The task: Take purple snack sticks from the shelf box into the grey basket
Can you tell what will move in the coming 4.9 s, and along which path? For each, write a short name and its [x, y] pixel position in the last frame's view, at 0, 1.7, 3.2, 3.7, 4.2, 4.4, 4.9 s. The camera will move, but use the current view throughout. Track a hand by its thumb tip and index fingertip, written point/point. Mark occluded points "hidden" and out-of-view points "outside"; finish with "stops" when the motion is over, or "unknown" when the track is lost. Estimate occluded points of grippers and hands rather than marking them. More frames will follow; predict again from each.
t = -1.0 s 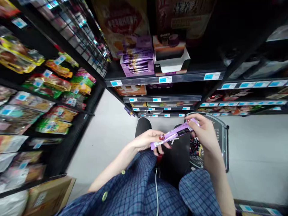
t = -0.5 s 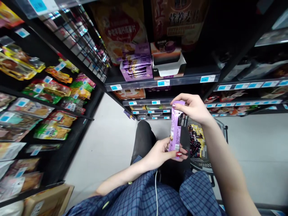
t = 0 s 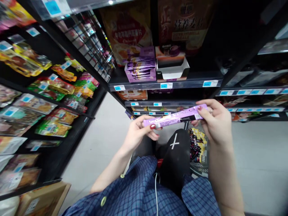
purple snack stick: [177, 118] [180, 132] [183, 127] [176, 168] [173, 166] [180, 141] [178, 126]
left hand: [156, 125]/[156, 120] [152, 131]/[150, 123] [178, 154]/[183, 162] [173, 143]/[181, 142] [171, 138]/[179, 136] [175, 148]/[179, 152] [175, 144]/[176, 137]

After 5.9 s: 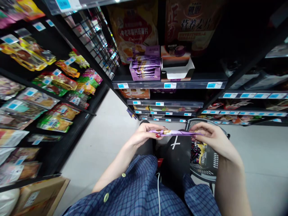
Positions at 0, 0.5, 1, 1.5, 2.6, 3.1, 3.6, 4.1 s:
purple snack stick: [176, 133] [174, 128] [173, 125] [171, 126] [168, 144] [172, 147] [173, 144] [172, 144]
left hand: [160, 137]/[164, 128] [161, 131]/[157, 122] [158, 129]/[155, 119] [155, 126]/[158, 119] [163, 143]/[164, 137] [163, 140]/[164, 135] [163, 134]/[160, 134] [165, 140]/[164, 137]
right hand: [192, 135]/[192, 131] [194, 132]/[194, 129] [191, 131]/[193, 129] [186, 131]/[187, 130] [169, 139]/[165, 141] [168, 139]/[166, 141] [168, 146]/[168, 146] [173, 149]/[174, 152]

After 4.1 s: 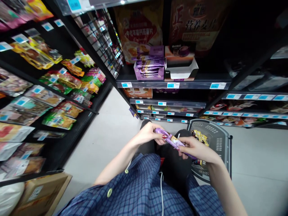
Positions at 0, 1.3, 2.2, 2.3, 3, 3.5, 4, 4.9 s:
purple snack stick: [175, 142] [175, 148] [175, 138] [175, 138] [174, 135] [175, 136] [176, 135] [178, 146]
left hand: [168, 138]/[167, 135] [164, 152]/[168, 146] [163, 141]/[167, 134] [162, 142]/[167, 135] [158, 142]/[165, 131] [160, 142]/[167, 133] [166, 138]/[163, 138] [188, 155]/[185, 154]
right hand: [176, 147]/[177, 150] [183, 154]/[183, 154] [191, 139]/[184, 135] [191, 139]/[185, 134] [195, 133]/[191, 129] [196, 131]/[195, 128] [190, 134]/[192, 131] [187, 123]/[185, 125]

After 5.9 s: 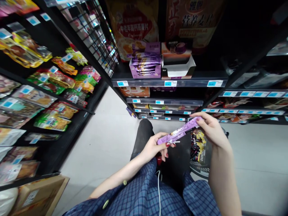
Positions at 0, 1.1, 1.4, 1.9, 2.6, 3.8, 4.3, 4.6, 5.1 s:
purple snack stick: [179, 132] [168, 143] [168, 141] [173, 130] [185, 145] hidden hidden [143, 63] [164, 146]
purple snack stick: hidden hidden hidden hidden hidden hidden hidden [136, 33] [182, 117]
left hand: [170, 145]/[170, 136] [171, 145]/[171, 148] [175, 141]/[174, 143] [158, 125]/[157, 125] [170, 156]/[175, 153] [143, 66]/[144, 60] [152, 59]/[150, 53] [141, 50]/[143, 46] [176, 129]/[178, 116]
right hand: [193, 120]/[190, 116] [179, 130]/[177, 130] [178, 122]/[177, 123] [188, 133]/[188, 130] [198, 148]/[191, 145] unknown

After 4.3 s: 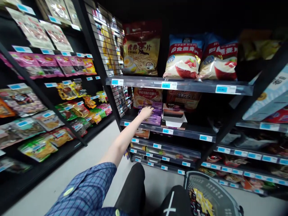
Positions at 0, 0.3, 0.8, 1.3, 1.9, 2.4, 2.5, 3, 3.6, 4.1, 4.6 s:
purple snack stick: hidden [147, 116] [150, 206] [145, 189] [141, 173] [140, 171] [139, 172] [137, 172] [153, 189] [141, 179] [152, 156]
purple snack stick: hidden [147, 100] [172, 170] [172, 179] [164, 177] [164, 179] [164, 180] [162, 179] [165, 200] [167, 182] [159, 175]
left hand: [154, 112]/[154, 108] [148, 109]/[149, 106] [165, 183]/[169, 167] [151, 185]/[157, 179] [146, 171]/[147, 168] [147, 176]/[145, 169] [146, 175]/[146, 168] [142, 175]/[143, 168] [157, 187]/[163, 174] [145, 172]/[147, 170] [155, 165]/[156, 167]

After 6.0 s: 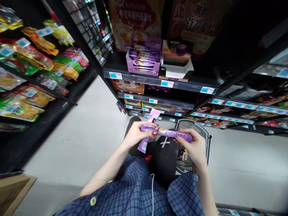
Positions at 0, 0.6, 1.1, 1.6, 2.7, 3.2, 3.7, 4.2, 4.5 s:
purple snack stick: [148, 130] [160, 129] [148, 142] [147, 141] [164, 158] [171, 158] [166, 144] [157, 136] [150, 131]
purple snack stick: [166, 133] [166, 142] [170, 138] [171, 136] [176, 129] [181, 128] [180, 127] [178, 123] [169, 127]
left hand: [157, 134]/[158, 127] [165, 143]/[166, 139] [159, 128]/[160, 135] [154, 125]/[159, 134] [178, 149]/[176, 152] [171, 146]/[178, 154] [178, 149]/[173, 146] [163, 133]/[162, 132] [153, 124]/[149, 113]
right hand: [175, 136]/[178, 132] [170, 146]/[167, 139] [179, 143]/[176, 137] [182, 139]/[181, 137] [180, 107]/[178, 102] [191, 106]/[187, 103] [192, 107]/[184, 103] [197, 112]/[191, 104] [192, 129]/[193, 122]

